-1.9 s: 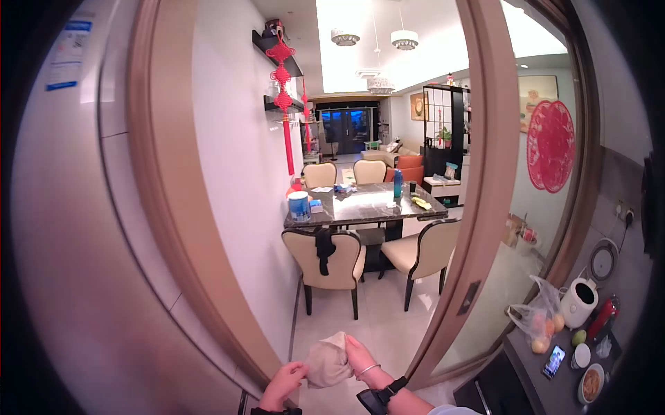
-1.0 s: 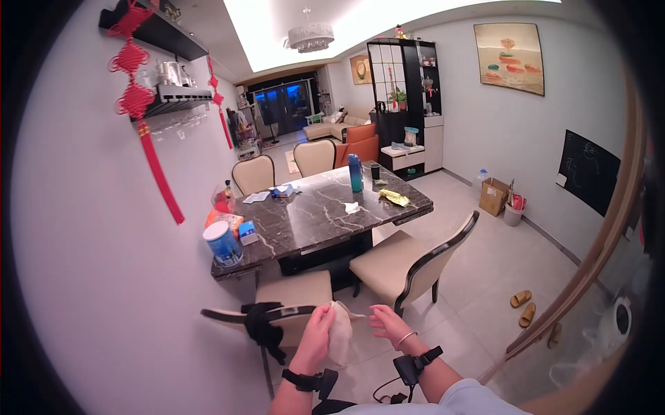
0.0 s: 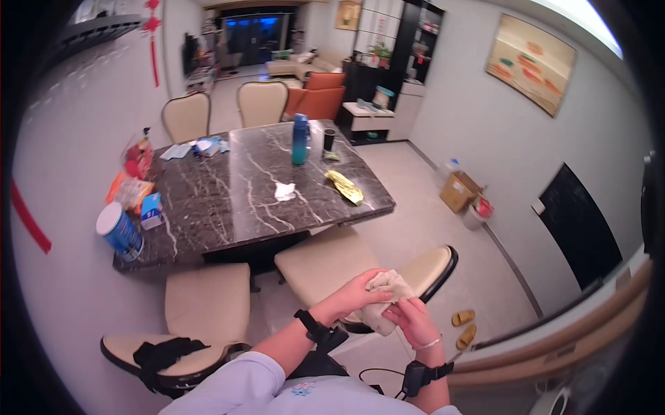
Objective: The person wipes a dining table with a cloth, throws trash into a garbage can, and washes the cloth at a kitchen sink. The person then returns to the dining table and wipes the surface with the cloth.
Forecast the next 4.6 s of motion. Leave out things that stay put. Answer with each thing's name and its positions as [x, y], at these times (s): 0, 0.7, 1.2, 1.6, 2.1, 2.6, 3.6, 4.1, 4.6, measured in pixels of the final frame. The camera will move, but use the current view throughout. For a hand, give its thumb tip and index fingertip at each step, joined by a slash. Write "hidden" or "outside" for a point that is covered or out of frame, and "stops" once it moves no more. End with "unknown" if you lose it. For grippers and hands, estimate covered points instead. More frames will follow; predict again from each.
beige cleaning cloth: [386, 299] [276, 215] [273, 170] [252, 174] [252, 207] [246, 172] hidden hidden [212, 167]
crumpled white tissue: [285, 191] [285, 191] [290, 165] [283, 164] stops
left hand: [392, 291]/[392, 271] [279, 229]/[287, 217] [278, 172]/[282, 165] [244, 179]/[249, 167] [257, 218]/[263, 207] [247, 185]/[253, 176] unknown
right hand: [401, 297]/[390, 288] [485, 293]/[481, 293] [401, 197]/[401, 205] [402, 200]/[399, 204] [376, 188]/[373, 193] [339, 167]/[339, 172] unknown

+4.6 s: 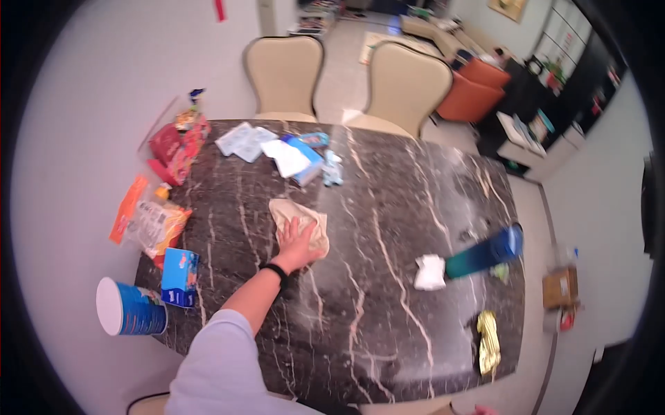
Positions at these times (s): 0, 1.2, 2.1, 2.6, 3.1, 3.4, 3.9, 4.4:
beige cleaning cloth: [300, 225] [472, 308] [427, 335] [461, 374] [388, 310] [394, 381] hidden outside
left hand: [321, 251]/[313, 221] [469, 327]/[483, 310] [419, 353]/[436, 345] [449, 392]/[467, 384] [393, 317]/[400, 304] [401, 376]/[412, 367] unknown
right hand: outside/[477, 410] outside outside unknown

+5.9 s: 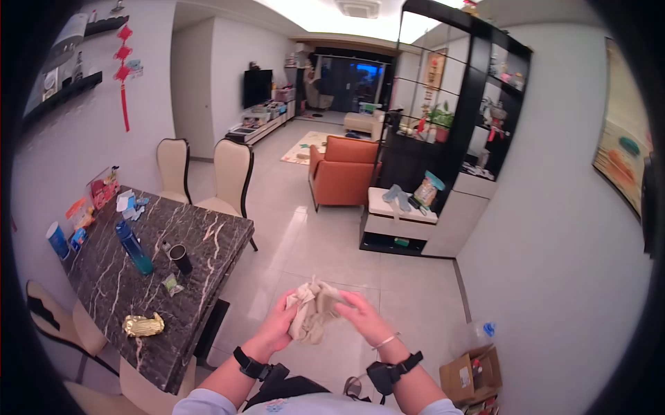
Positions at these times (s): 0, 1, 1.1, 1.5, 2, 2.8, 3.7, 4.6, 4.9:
beige cleaning cloth: [314, 309] [286, 167] [274, 164] [236, 158] [193, 164] hidden [139, 196] stops
open blue tissue pack: [128, 206] [128, 206] [128, 206] [128, 206] [128, 206] [128, 206] [129, 213] [101, 209] [101, 209]
left hand: [301, 298]/[305, 286] [227, 172]/[231, 176] [220, 173]/[222, 177] [224, 186]/[223, 192] [194, 184]/[193, 189] unknown
right hand: [340, 304]/[338, 294] [285, 164]/[280, 164] [272, 160]/[267, 161] [233, 155]/[227, 159] [190, 161]/[185, 165] unknown

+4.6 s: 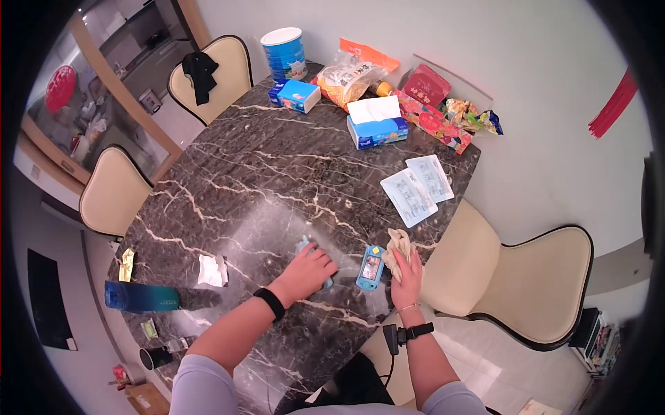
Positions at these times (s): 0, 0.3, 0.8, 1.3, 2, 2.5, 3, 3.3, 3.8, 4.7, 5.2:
beige cleaning cloth: [398, 252] [398, 252] [393, 255] [294, 262] [302, 325] [244, 403] [209, 328] [233, 371] [207, 360] [288, 373] [337, 319]
blue and pink toy phone: [371, 267] [371, 268] [333, 280] [188, 405] [182, 410] outside outside outside outside outside [201, 384]
pale blue plastic toy: [315, 260] [358, 270] [326, 284] outside outside outside outside outside outside outside [214, 402]
left hand: [323, 272]/[333, 265] [371, 265]/[359, 250] [339, 294]/[315, 266] [186, 412]/[181, 395] outside/[175, 401] outside/[179, 414] outside outside outside outside [200, 396]/[195, 374]
right hand: [398, 270]/[396, 249] [397, 270]/[396, 249] [378, 272]/[385, 249] [295, 270]/[291, 249] [306, 324]/[302, 306] [267, 408]/[243, 408] [221, 338]/[204, 326] [236, 376]/[226, 369] [217, 374]/[201, 363] [292, 383]/[282, 376] [346, 336]/[333, 325]

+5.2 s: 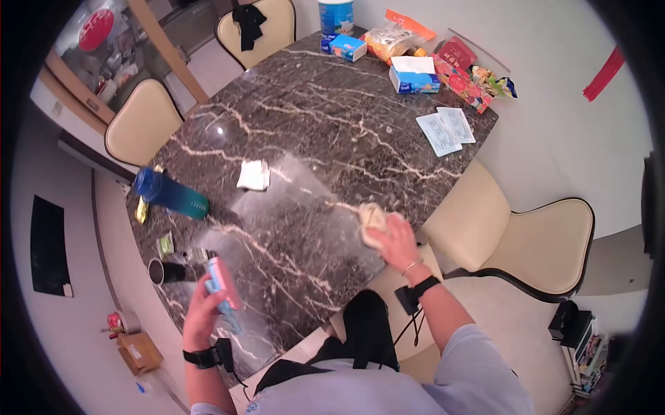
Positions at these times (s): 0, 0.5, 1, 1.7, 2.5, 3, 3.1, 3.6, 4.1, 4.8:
beige cleaning cloth: [374, 224] [409, 165] [288, 206] [249, 221] [346, 150] [219, 243] [238, 274] [316, 338] outside [137, 387]
crumpled white tissue: [253, 175] [253, 175] [253, 175] [253, 175] [259, 188] [208, 340] [193, 356] [180, 340] [158, 406] [112, 390]
blue and pink toy phone: [223, 283] [278, 266] [227, 324] [218, 317] stops
pale blue plastic toy: [229, 313] [265, 271] hidden hidden [202, 337] stops
left hand: [222, 290]/[219, 270] [283, 275]/[266, 250] [228, 339]/[206, 310] [218, 328]/[187, 297] [251, 198]/[252, 196] [202, 352]/[202, 346] [188, 367]/[187, 359] [173, 357]/[172, 350] [155, 414]/[153, 410] [111, 395]/[110, 392]
right hand: [380, 245]/[370, 229] [405, 186]/[404, 166] [292, 229]/[282, 210] [266, 228]/[249, 225] [353, 169]/[341, 150] [234, 248]/[219, 247] [256, 278]/[238, 278] [319, 339]/[311, 320] outside/[301, 413] [132, 385]/[130, 374]

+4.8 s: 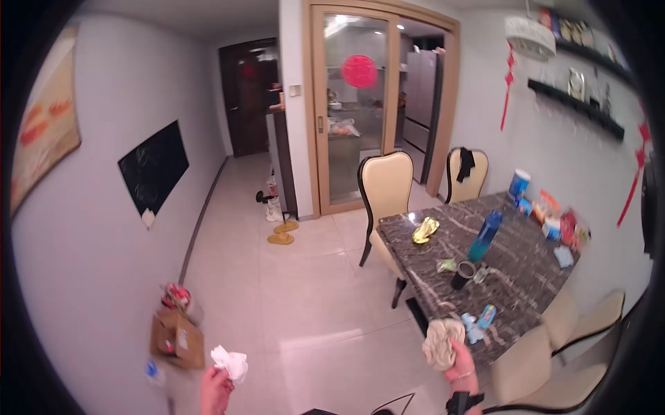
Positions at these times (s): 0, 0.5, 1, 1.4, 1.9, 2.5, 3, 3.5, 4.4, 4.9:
beige cleaning cloth: [443, 343] [359, 226] [332, 162] [341, 142] [377, 125] [426, 123] [437, 117] [413, 106] [378, 102] [367, 104]
crumpled white tissue: [230, 363] [247, 229] [248, 168] [314, 132] [361, 121] [418, 118] [418, 113] [394, 105] [362, 106] [348, 107]
left hand: [225, 369]/[226, 364] [241, 230]/[244, 225] [244, 170]/[246, 168] [310, 130]/[313, 129] [360, 119]/[362, 119] [415, 116]/[416, 116] [417, 111]/[417, 112] [394, 104]/[394, 105] [361, 105]/[360, 106] [348, 106]/[347, 107]
right hand: [451, 335]/[442, 327] [363, 221]/[361, 216] [334, 159]/[333, 158] [342, 139]/[343, 140] [379, 123]/[380, 124] [429, 121]/[430, 123] [439, 115]/[437, 117] [414, 104]/[411, 105] [378, 100]/[376, 101] [367, 102]/[365, 103]

